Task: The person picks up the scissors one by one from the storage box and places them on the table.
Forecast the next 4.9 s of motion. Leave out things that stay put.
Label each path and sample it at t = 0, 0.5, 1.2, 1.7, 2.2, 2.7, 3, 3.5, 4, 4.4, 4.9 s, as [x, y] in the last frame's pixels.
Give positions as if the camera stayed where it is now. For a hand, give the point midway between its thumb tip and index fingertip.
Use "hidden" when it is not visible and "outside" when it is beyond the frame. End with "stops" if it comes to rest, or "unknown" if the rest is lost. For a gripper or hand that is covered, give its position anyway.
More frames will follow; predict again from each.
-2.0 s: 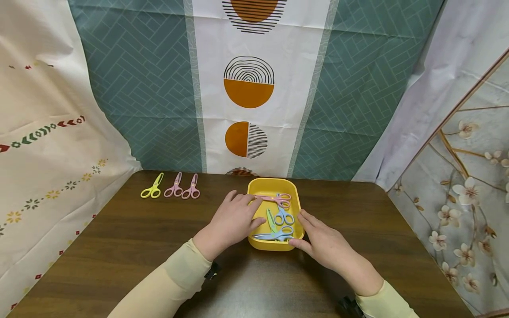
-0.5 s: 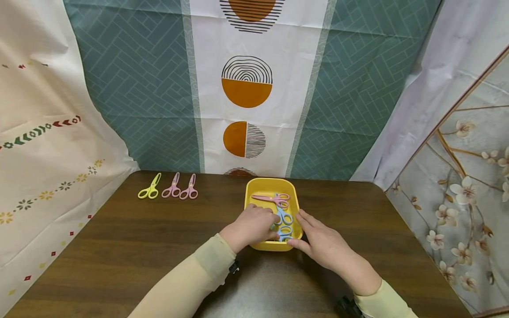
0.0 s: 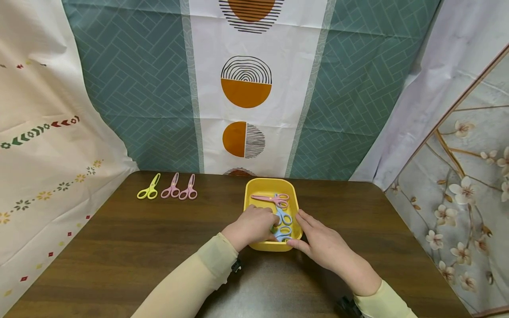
blue scissors: [278, 235] [277, 235] [278, 235] [277, 234] [277, 231] [276, 227] [276, 224] [263, 223] [242, 226] [233, 230] [223, 230]
left hand: [274, 237] [274, 238] [274, 239] [272, 236] [271, 234] [272, 228] [271, 226] [256, 226] [236, 227] [226, 230] [216, 231]

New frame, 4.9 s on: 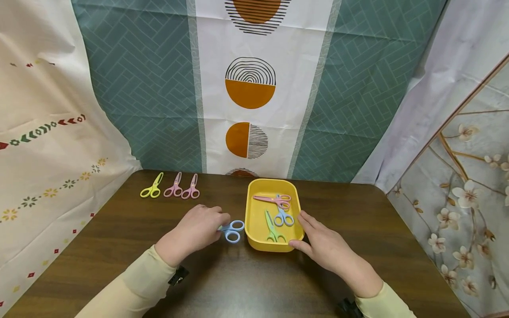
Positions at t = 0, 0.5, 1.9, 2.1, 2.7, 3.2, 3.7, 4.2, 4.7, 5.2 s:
blue scissors: [225, 230] [221, 233] [222, 237] [221, 239] [220, 239] [217, 231] stops
left hand: [218, 230] [214, 234] [216, 235] [218, 235] [220, 235] [228, 253] [229, 258] [229, 259] [227, 254] [226, 257]

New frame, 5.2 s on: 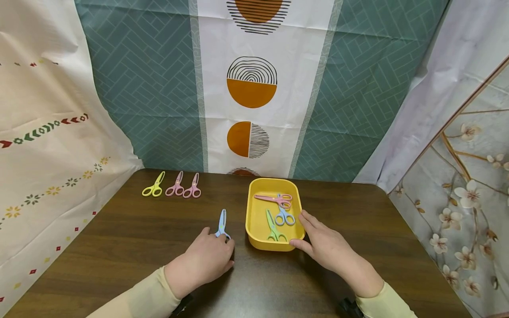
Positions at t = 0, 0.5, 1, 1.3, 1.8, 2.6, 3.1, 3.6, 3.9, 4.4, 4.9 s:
blue scissors: [221, 230] [222, 226] [223, 218] [221, 210] [222, 199] [219, 190] [217, 187] stops
left hand: [227, 256] [227, 253] [226, 244] [226, 234] [228, 219] [227, 207] [225, 205] [224, 205] [221, 204] [221, 203] [226, 195]

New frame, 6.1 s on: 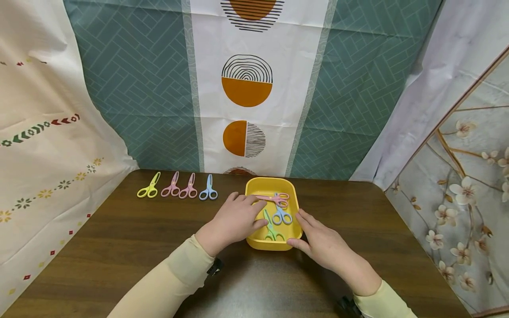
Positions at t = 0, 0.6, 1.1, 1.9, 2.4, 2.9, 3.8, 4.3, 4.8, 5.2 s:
green scissors: [270, 228] [270, 228] [272, 228] [272, 228] [271, 227] [268, 221] [267, 219] stops
left hand: [264, 215] [272, 227] [275, 231] [278, 234] [276, 233] [270, 235] [265, 229] stops

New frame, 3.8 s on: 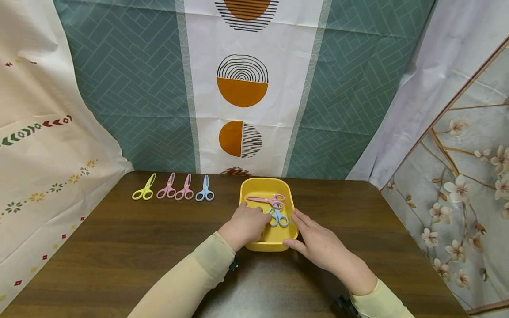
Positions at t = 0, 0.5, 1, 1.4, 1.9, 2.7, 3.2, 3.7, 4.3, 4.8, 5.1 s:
green scissors: [264, 220] [261, 218] [261, 220] [262, 219] [262, 217] [254, 209] [240, 204] [220, 205] [219, 213] [219, 218] [219, 221]
left hand: [262, 229] [259, 230] [260, 235] [260, 232] [264, 229] [253, 225] [237, 219] [220, 219] [217, 227] [217, 230] [218, 232]

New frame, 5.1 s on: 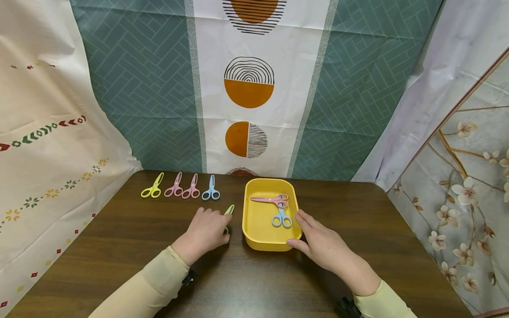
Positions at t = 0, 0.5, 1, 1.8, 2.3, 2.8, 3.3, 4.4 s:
green scissors: [224, 219] [225, 220] [225, 222] [226, 222] [228, 214] [229, 204] [233, 196] [232, 189]
left hand: [223, 230] [227, 232] [224, 245] [225, 251] [229, 240] [233, 227] [238, 218] [238, 209]

